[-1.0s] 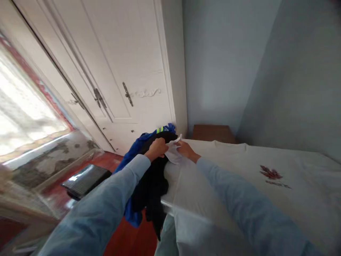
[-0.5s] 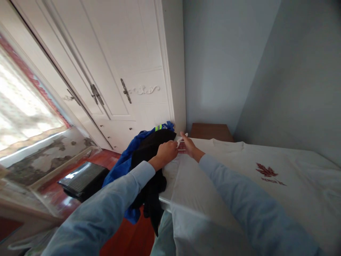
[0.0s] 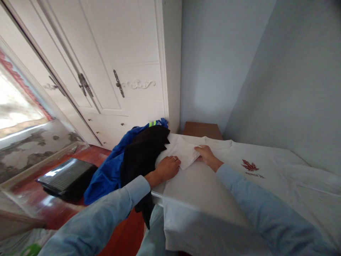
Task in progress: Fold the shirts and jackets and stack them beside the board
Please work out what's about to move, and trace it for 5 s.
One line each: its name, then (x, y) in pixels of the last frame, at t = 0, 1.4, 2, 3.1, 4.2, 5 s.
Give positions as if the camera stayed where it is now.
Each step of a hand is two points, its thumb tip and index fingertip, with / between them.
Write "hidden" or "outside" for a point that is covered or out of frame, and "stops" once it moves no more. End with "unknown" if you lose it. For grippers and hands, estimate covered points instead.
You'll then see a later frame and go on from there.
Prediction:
white T-shirt with red leaf print: (221, 192) (218, 191) (217, 192) (217, 196) (217, 198) (217, 193)
left hand: (178, 167)/(178, 167) (180, 176)/(181, 164) (179, 176)/(182, 164) (173, 176)/(174, 168) (175, 171)/(174, 165) (179, 168)/(178, 159)
right hand: (193, 149)/(193, 148) (181, 136)/(181, 135) (179, 133)/(178, 134) (188, 167)/(184, 168) (196, 168)/(190, 168) (194, 150)/(193, 150)

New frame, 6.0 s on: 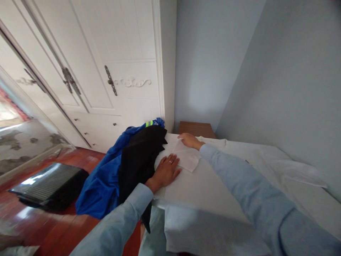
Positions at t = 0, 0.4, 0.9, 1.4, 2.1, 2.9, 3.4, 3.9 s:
left hand: (180, 170)/(180, 160) (182, 171)/(182, 162) (181, 169)/(179, 160) (181, 170)/(180, 161) (179, 170)/(179, 160) (207, 156)/(203, 148) (205, 156)/(201, 148) (234, 157)/(228, 149)
right hand: (182, 140)/(178, 140) (179, 141)/(176, 141) (178, 144)/(173, 143) (176, 145)/(173, 142) (238, 153)/(233, 152) (309, 176)/(315, 181) (303, 171)/(305, 171) unknown

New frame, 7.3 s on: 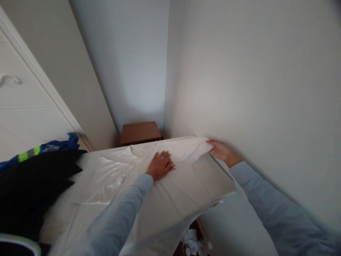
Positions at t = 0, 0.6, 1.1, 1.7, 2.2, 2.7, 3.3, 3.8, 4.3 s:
left hand: (174, 164)/(171, 155) (173, 164)/(171, 155) (173, 164)/(171, 156) (173, 163)/(172, 156) (178, 153)/(175, 150) (187, 153)/(181, 145) (183, 154)/(184, 146) (170, 144)/(171, 142) (171, 148)/(169, 149)
right hand: (205, 141)/(206, 142) (199, 150)/(200, 152) (199, 140)/(200, 143) (198, 142)/(196, 140) (201, 135)/(199, 136) (199, 136)/(201, 135) (178, 145)/(182, 140) (190, 166)/(186, 159) (191, 165)/(187, 165)

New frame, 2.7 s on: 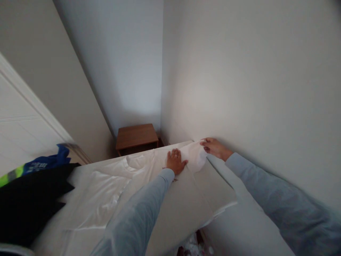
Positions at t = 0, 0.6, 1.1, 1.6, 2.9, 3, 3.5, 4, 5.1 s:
left hand: (187, 160)/(179, 151) (182, 161)/(183, 152) (169, 151)/(169, 150) (170, 157)/(168, 157) (167, 156)/(165, 156) (165, 158)/(164, 155) (167, 167)/(166, 159) (168, 155)/(166, 152) (163, 163)/(165, 160)
right hand: (199, 144)/(201, 142) (178, 156)/(181, 150) (190, 176)/(186, 168) (192, 175)/(186, 174) (175, 179)/(174, 178) (175, 177)/(175, 179) (181, 179)/(177, 181) (179, 186)/(176, 185) (183, 184)/(178, 184)

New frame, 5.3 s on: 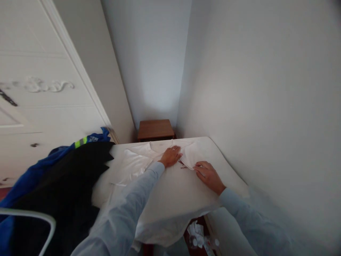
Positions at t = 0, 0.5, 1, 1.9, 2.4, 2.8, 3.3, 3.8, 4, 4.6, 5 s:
left hand: (181, 154)/(181, 149) (181, 155)/(182, 150) (178, 155)/(180, 154) (176, 156)/(178, 153) (175, 151)/(175, 149) (169, 153)/(168, 146) stops
right hand: (197, 169)/(192, 168) (198, 176)/(195, 173) (206, 163)/(202, 160) (192, 142)/(193, 141) (197, 143)/(191, 141) (194, 151)/(186, 148) (197, 150)/(194, 144) (210, 164)/(206, 164) (205, 168)/(204, 161) (207, 162)/(208, 165) (211, 162)/(211, 165)

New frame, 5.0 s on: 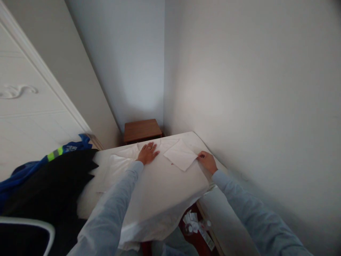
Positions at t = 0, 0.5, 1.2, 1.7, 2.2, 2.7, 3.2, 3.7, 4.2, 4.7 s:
left hand: (158, 151)/(156, 145) (158, 152)/(156, 145) (158, 151)/(156, 145) (163, 147)/(159, 146) (180, 150)/(178, 145) (180, 152)/(178, 145) (180, 152)/(178, 144) (173, 149)/(174, 143) (158, 154)/(157, 148) (159, 154)/(157, 147)
right hand: (197, 156)/(197, 158) (192, 165)/(186, 163) (183, 170)/(180, 167) (194, 164)/(191, 159) (195, 159)/(194, 161) (195, 157)/(194, 160) (193, 160)/(193, 158) (196, 158)/(195, 161) (176, 162)/(174, 158) (170, 155)/(170, 157)

